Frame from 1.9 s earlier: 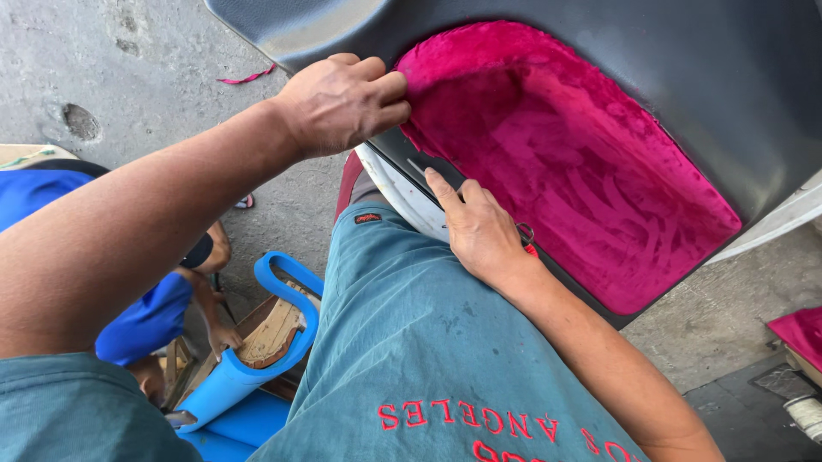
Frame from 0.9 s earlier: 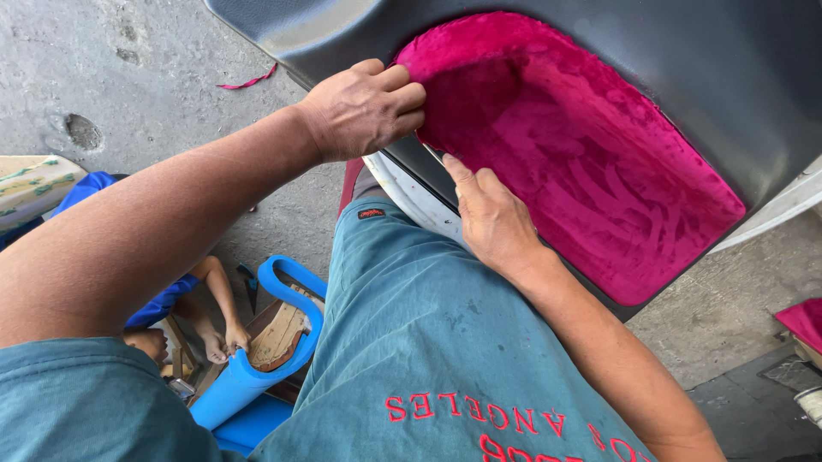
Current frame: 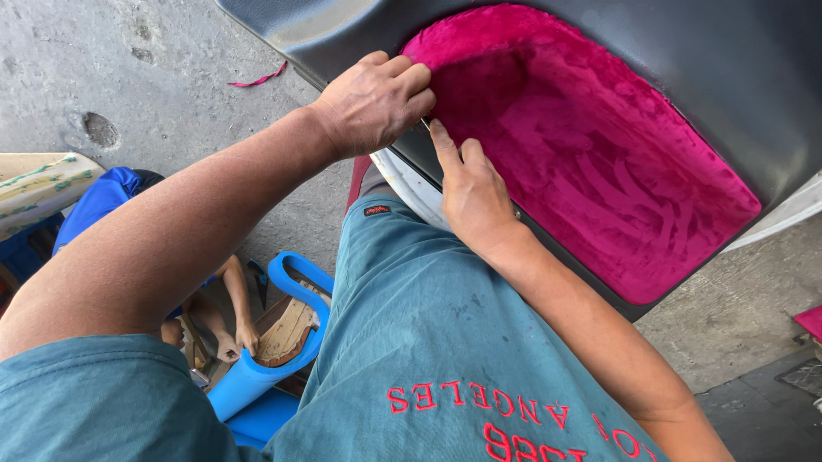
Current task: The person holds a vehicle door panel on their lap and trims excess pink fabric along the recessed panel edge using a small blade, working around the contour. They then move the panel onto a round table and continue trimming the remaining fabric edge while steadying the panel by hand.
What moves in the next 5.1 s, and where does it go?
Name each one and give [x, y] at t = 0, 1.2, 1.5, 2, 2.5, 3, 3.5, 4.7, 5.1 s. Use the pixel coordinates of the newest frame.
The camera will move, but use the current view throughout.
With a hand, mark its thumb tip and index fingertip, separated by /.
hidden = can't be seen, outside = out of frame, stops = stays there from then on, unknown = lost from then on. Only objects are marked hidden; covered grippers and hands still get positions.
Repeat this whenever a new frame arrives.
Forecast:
gray door panel with pink fabric insert: [588, 92] [588, 92] [588, 92] [588, 92] [588, 92] [585, 84] [591, 80] [589, 74] [593, 69]
red-handled scissors: [437, 136] [459, 165] [452, 157] [447, 156] [453, 155] [441, 117] [433, 103] [507, 165] [433, 94]
left hand: [419, 122]/[414, 106] [417, 139]/[418, 132] [423, 137]/[426, 124] [421, 131]/[430, 118] [421, 129]/[433, 116] [417, 166]/[410, 138] [399, 139]/[376, 126] [393, 132]/[370, 119] [370, 103]/[324, 84]
right hand: [453, 172]/[437, 123] [479, 202]/[468, 161] [470, 193]/[457, 150] [467, 192]/[452, 146] [479, 196]/[462, 148] [465, 148]/[448, 109] [473, 125]/[445, 104] [528, 174]/[499, 152] [461, 124]/[441, 86]

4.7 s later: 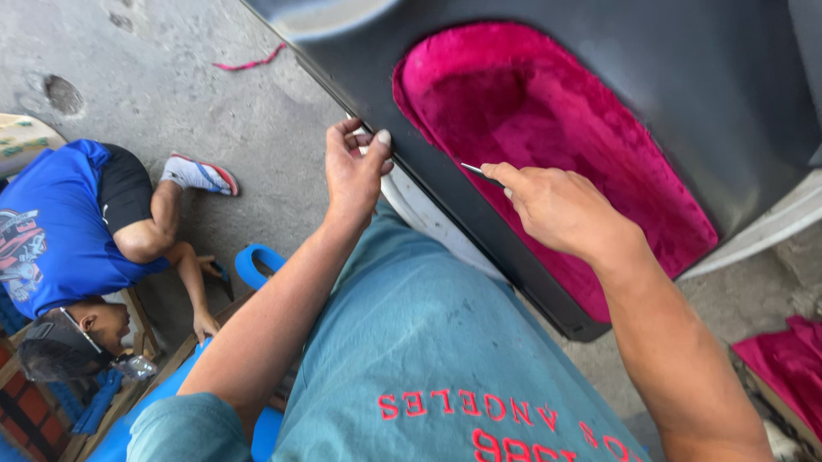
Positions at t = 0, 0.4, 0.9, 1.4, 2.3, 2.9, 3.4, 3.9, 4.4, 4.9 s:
red-handled scissors: [493, 180] [430, 103] [434, 101] [464, 147] [439, 119] [458, 140] [435, 118] [448, 135] [432, 128] [426, 123]
left hand: [385, 135]/[362, 120] [365, 104]/[319, 79] [366, 90]/[313, 60] [368, 91]/[311, 60] [363, 92]/[304, 61] [358, 92]/[301, 61] [360, 89]/[300, 58] [355, 91]/[297, 61] stops
right hand: [513, 190]/[487, 166] [454, 135]/[438, 97] [470, 133]/[448, 108] [506, 171]/[474, 147] [473, 151]/[455, 129] [486, 165]/[466, 133] [479, 147]/[455, 125] [481, 164]/[456, 128] [468, 163]/[443, 125] [458, 166]/[436, 121]

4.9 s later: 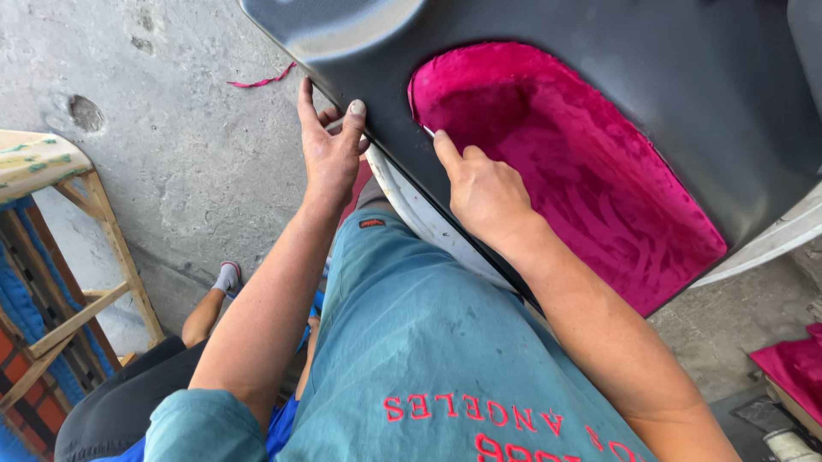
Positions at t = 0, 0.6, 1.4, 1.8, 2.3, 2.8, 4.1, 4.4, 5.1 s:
gray door panel with pink fabric insert: [581, 113] [579, 114] [580, 115] [582, 115] [564, 129] stops
red-handled scissors: [433, 135] [434, 136] [432, 134] [449, 156] [496, 212] [527, 247] [509, 231] stops
left hand: [358, 108]/[304, 80] [358, 107]/[305, 80] [356, 105]/[304, 77] [356, 106]/[300, 77] [401, 193]/[396, 144] [447, 243]/[450, 192] [421, 189]/[426, 161] [370, 125]/[366, 85] [381, 171]/[380, 132]
right hand: [465, 176]/[442, 133] [467, 177]/[444, 133] [467, 174]/[445, 133] [487, 186]/[462, 164] [522, 239]/[501, 210] [516, 255]/[532, 234] [498, 243]/[510, 216] stops

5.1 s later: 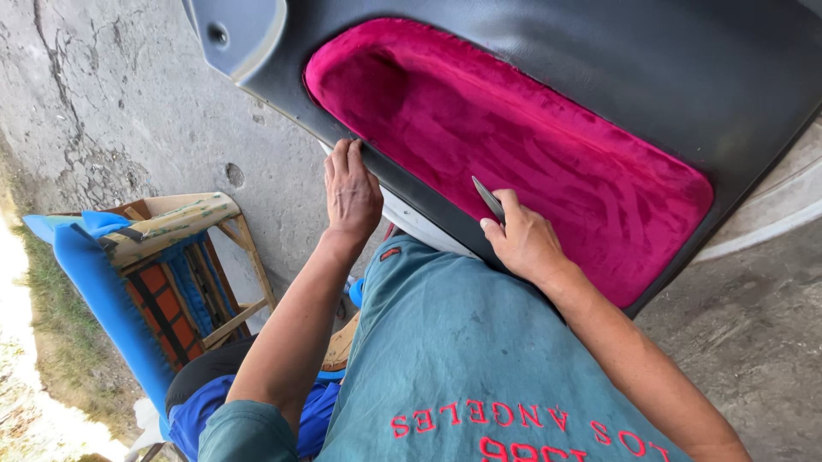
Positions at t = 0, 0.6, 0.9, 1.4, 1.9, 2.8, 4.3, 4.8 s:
gray door panel with pink fabric insert: [514, 92] [514, 92] [514, 92] [514, 92] [514, 92] [514, 92] [514, 92] [478, 105]
red-handled scissors: [496, 208] [495, 205] [493, 205] [493, 204] [494, 201] [512, 196] [458, 152] [421, 178]
left hand: [362, 166]/[355, 133] [348, 155]/[337, 116] [346, 155]/[335, 113] [340, 145]/[319, 100] [353, 151]/[332, 103] [336, 162]/[298, 125] [350, 153]/[362, 112] [325, 138]/[347, 105]
right hand: [485, 221]/[497, 193] [485, 221]/[499, 196] [484, 219]/[497, 194] [484, 218]/[496, 193] [484, 213]/[497, 189] [504, 203]/[517, 190] [394, 128]/[400, 125] [415, 188]/[426, 182]

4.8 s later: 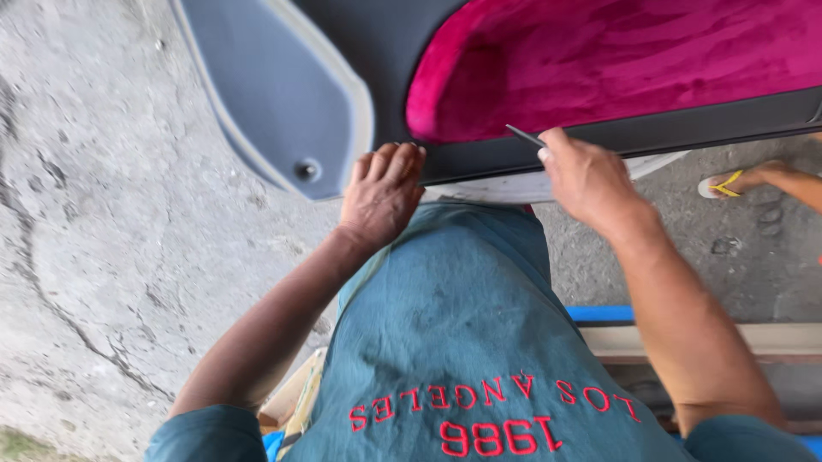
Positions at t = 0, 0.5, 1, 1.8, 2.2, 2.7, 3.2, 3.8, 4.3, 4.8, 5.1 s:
gray door panel with pink fabric insert: [539, 38] [524, 28] [522, 19] [506, 15] [511, 21] [506, 18] stops
red-handled scissors: [538, 142] [509, 148] [541, 143] [544, 133] [479, 147] [512, 160] [473, 143] [527, 161] [484, 147] [503, 159] [474, 135]
left hand: [420, 194]/[419, 149] [284, 137]/[223, 126] [267, 125]/[275, 126] [277, 128]/[283, 129] [280, 133]/[286, 133] [285, 135]/[287, 131] [268, 111]/[269, 120] [268, 105]/[270, 119] stops
right hand: [542, 154]/[544, 142] [486, 151]/[498, 146] [493, 146]/[497, 140] [512, 138]/[527, 133] [477, 153]/[492, 149] [478, 141]/[493, 140] [471, 148]/[480, 136] [478, 134]/[487, 123] [483, 154]/[487, 141] [488, 151]/[477, 136] [490, 142]/[481, 131]

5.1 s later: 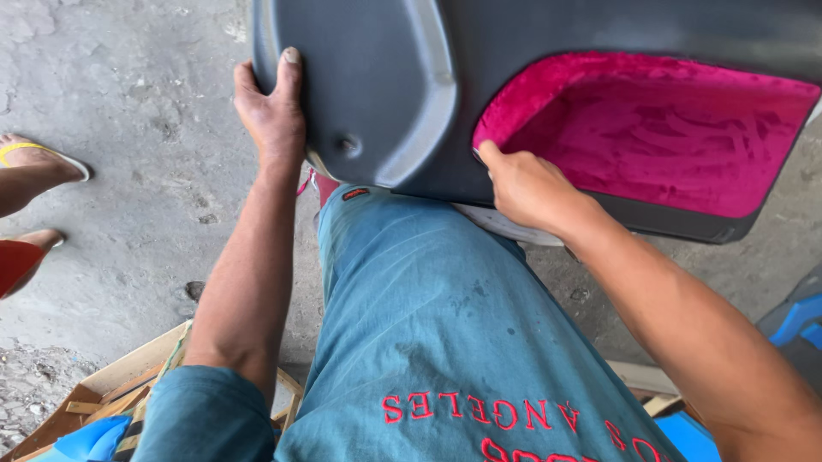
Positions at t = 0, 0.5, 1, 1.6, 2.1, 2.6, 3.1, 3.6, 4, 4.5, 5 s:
red-handled scissors: [485, 163] [492, 171] [518, 205] [509, 208] [502, 194] [491, 175] [496, 170] [499, 190] [489, 175] [505, 184] [487, 178]
right hand: [500, 175]/[492, 162] [491, 180]/[501, 170] [482, 166]/[494, 161] [482, 169]/[489, 159] [488, 182]/[482, 170] [497, 186]/[508, 180] [510, 183]/[509, 173] [490, 184]/[480, 171] [492, 188]/[503, 183] [491, 178]/[481, 167] [496, 188]/[503, 185]

